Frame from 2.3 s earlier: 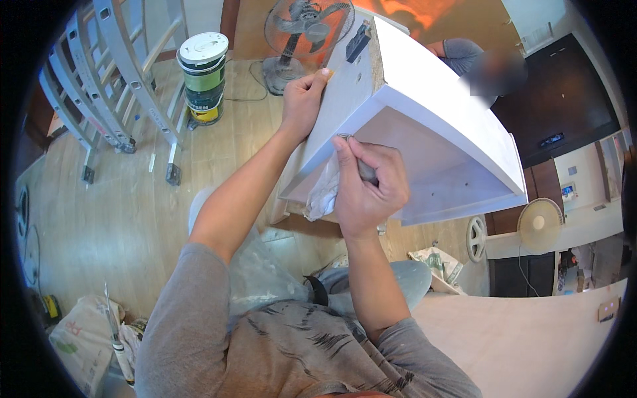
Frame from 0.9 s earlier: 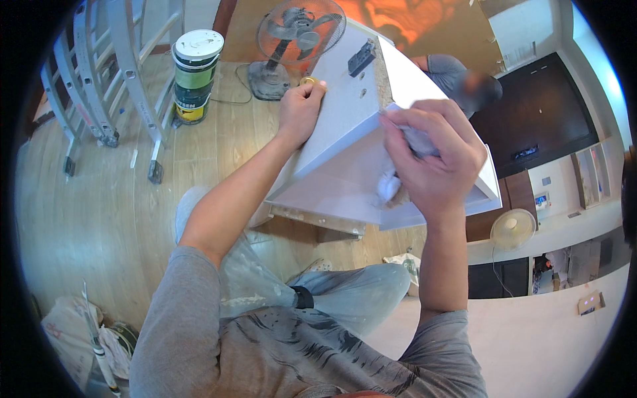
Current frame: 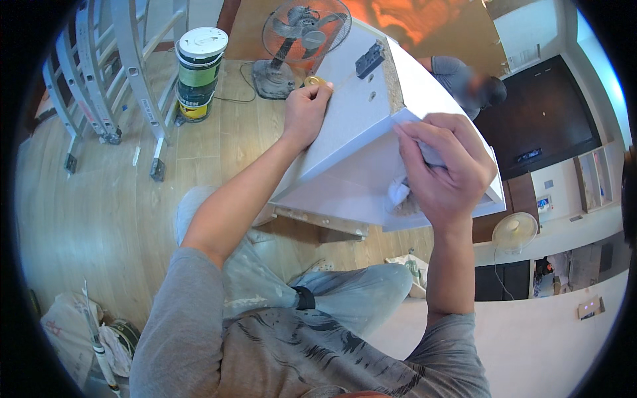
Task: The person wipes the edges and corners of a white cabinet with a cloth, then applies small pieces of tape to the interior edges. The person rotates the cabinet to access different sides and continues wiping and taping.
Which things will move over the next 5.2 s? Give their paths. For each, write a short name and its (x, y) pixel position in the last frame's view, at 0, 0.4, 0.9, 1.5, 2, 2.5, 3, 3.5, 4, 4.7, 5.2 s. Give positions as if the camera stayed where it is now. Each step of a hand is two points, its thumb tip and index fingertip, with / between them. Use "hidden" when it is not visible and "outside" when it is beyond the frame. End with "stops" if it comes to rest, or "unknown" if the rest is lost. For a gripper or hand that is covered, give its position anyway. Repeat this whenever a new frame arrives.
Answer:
white cabinet drawer: (386, 147) (385, 142) (376, 143) (384, 148) (392, 154) (385, 156) (396, 157) stops
stained grey-white cloth: (413, 176) (405, 173) (396, 173) (419, 186) (454, 201) (458, 153) (416, 112) (437, 116) (440, 116) (431, 119) (426, 94)
left hand: (328, 85)/(324, 105) (327, 85)/(326, 105) (325, 85)/(324, 104) (321, 86)/(322, 103) (313, 81)/(308, 102) (314, 85)/(311, 106) (314, 87)/(310, 108) stops
right hand: (404, 132)/(409, 128) (399, 131)/(405, 126) (389, 122)/(396, 117) (416, 138)/(423, 136) (460, 158)/(470, 155) (450, 89)/(454, 90) (415, 137)/(421, 113) (441, 137)/(428, 113) (447, 128)/(432, 111) (450, 128)/(430, 112) (426, 93)/(408, 77)

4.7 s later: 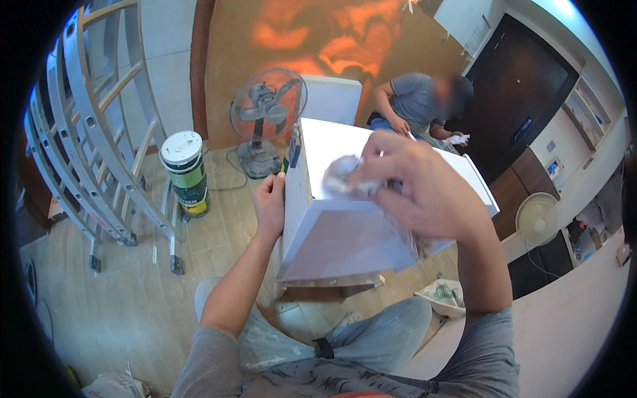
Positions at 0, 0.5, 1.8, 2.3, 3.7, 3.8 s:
stained grey-white cloth: (360, 182) (350, 159) (351, 170) (360, 168) (392, 154) (399, 153)
left hand: (281, 173)/(280, 193) (284, 173)/(282, 194) (329, 217)/(303, 174) (327, 216)/(306, 180) (327, 218)/(301, 179) (328, 218)/(300, 176)
right hand: (380, 183)/(359, 174) (348, 159)/(330, 151) (338, 179)/(334, 164) (337, 172)/(328, 159) (369, 136)/(367, 135) (378, 131)/(378, 132)

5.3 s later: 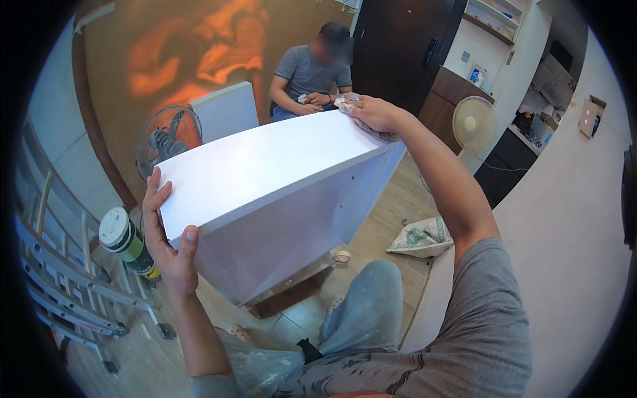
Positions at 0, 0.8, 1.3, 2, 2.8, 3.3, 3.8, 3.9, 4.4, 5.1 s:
white cabinet drawer: (284, 197) (272, 197) (269, 201) (291, 199) (289, 196) (295, 196) (287, 198) (286, 198) (286, 199) (281, 201)
stained grey-white cloth: (363, 117) (376, 122) (412, 149) (306, 187) (411, 188) (415, 167) (417, 176) (417, 177) (409, 171) (410, 177)
left hand: (195, 227)/(168, 184) (194, 228)/(172, 192) (188, 231)/(168, 186) (127, 219)/(161, 185) (123, 176)/(144, 178) (209, 183)/(195, 162) (209, 182)/(189, 160) (207, 182)/(189, 160) (207, 181)/(194, 159) (208, 186)/(199, 162)
right hand: (349, 110)/(345, 109) (360, 110)/(359, 111) (406, 147)/(397, 137) (306, 204)/(302, 166) (421, 178)/(421, 163) (421, 147)/(426, 135) (422, 154)/(419, 149) (417, 154)/(417, 152) (406, 145)/(412, 143) (415, 147)/(417, 148)

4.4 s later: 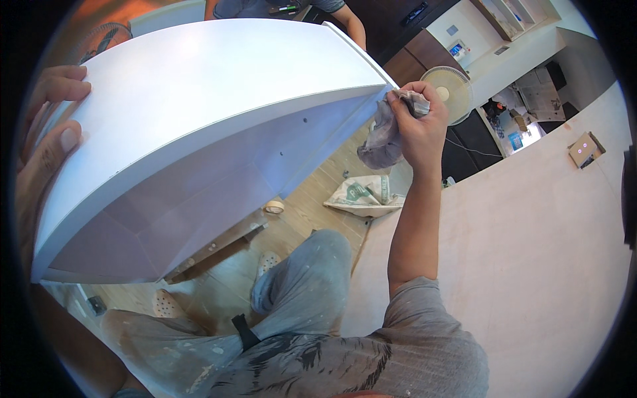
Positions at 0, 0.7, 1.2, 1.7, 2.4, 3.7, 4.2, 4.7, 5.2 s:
white cabinet drawer: (204, 149) (196, 153) (191, 153) (193, 151) (203, 149) (221, 140) (218, 141) (204, 143) (190, 155)
stained grey-white cloth: (388, 129) (388, 137) (379, 127) (387, 134) (394, 146) (380, 120) (390, 133) (376, 121) (362, 138)
left hand: (78, 131)/(76, 91) (79, 138)/(82, 94) (96, 126)/(90, 81) (82, 138)/(75, 95) (76, 128)/(73, 89) (73, 127)/(68, 94) (73, 126)/(70, 95) (82, 130)/(78, 88) (82, 125)/(82, 88)
right hand: (393, 95)/(401, 95) (406, 101)/(406, 103) (395, 93)/(397, 86) (408, 100)/(404, 94) (416, 106)/(410, 103) (394, 89)/(388, 82) (401, 108)/(406, 100) (389, 84)/(403, 84) (371, 103)/(396, 85)

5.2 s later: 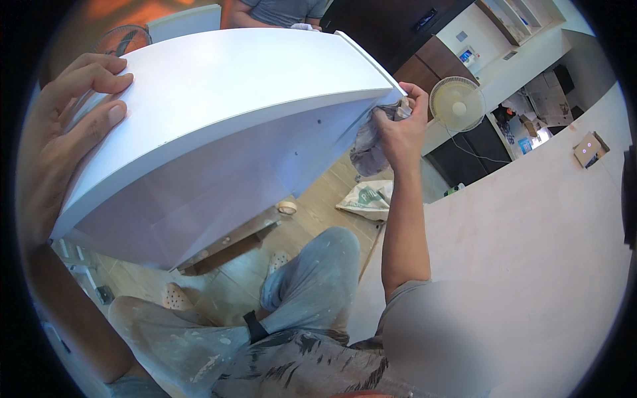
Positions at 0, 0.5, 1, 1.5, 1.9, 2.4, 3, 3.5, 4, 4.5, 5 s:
stained grey-white cloth: (372, 139) (382, 129) (389, 121) (380, 126) (376, 131) (379, 131) (384, 126) (384, 127) (370, 144) (379, 134) (372, 137)
left hand: (123, 109)/(118, 80) (115, 113)/(114, 78) (113, 111)/(118, 80) (119, 112)/(118, 81) (116, 117)/(116, 82) (117, 119)/(118, 83) (117, 118)/(118, 86) (120, 120)/(119, 83) (116, 121)/(117, 85) (117, 123)/(119, 82) (116, 117)/(119, 83)
right hand: (380, 107)/(403, 90) (393, 94)/(405, 89) (399, 89)/(416, 79) (395, 96)/(400, 92) (392, 99)/(397, 94) (395, 99)/(399, 97) (397, 95)/(403, 95) (397, 98)/(403, 95) (377, 113)/(402, 92) (391, 105)/(414, 89) (385, 100)/(401, 97)

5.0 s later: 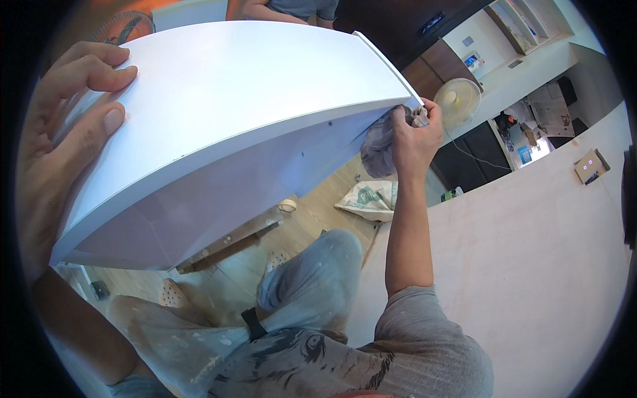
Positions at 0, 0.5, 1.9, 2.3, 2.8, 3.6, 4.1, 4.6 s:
stained grey-white cloth: (383, 142) (363, 158) (347, 181) (332, 215) (298, 217) (176, 208) (219, 208) (219, 208)
small cream-coloured lighter-like tool: hidden hidden hidden hidden hidden (311, 292) (339, 264) (376, 184)
left hand: (117, 113)/(121, 74) (123, 113)/(124, 75) (120, 123)/(127, 76) (46, 117)/(44, 109) (312, 231)/(300, 190) (190, 188)/(173, 163) (265, 213)/(264, 189) (369, 179)/(363, 177)
right hand: (399, 106)/(415, 104) (373, 130)/(398, 119) (352, 149)/(383, 126) (348, 199)/(355, 177) (308, 206)/(305, 194) (316, 288)/(319, 291) (335, 264)/(336, 268) (367, 192)/(378, 172)

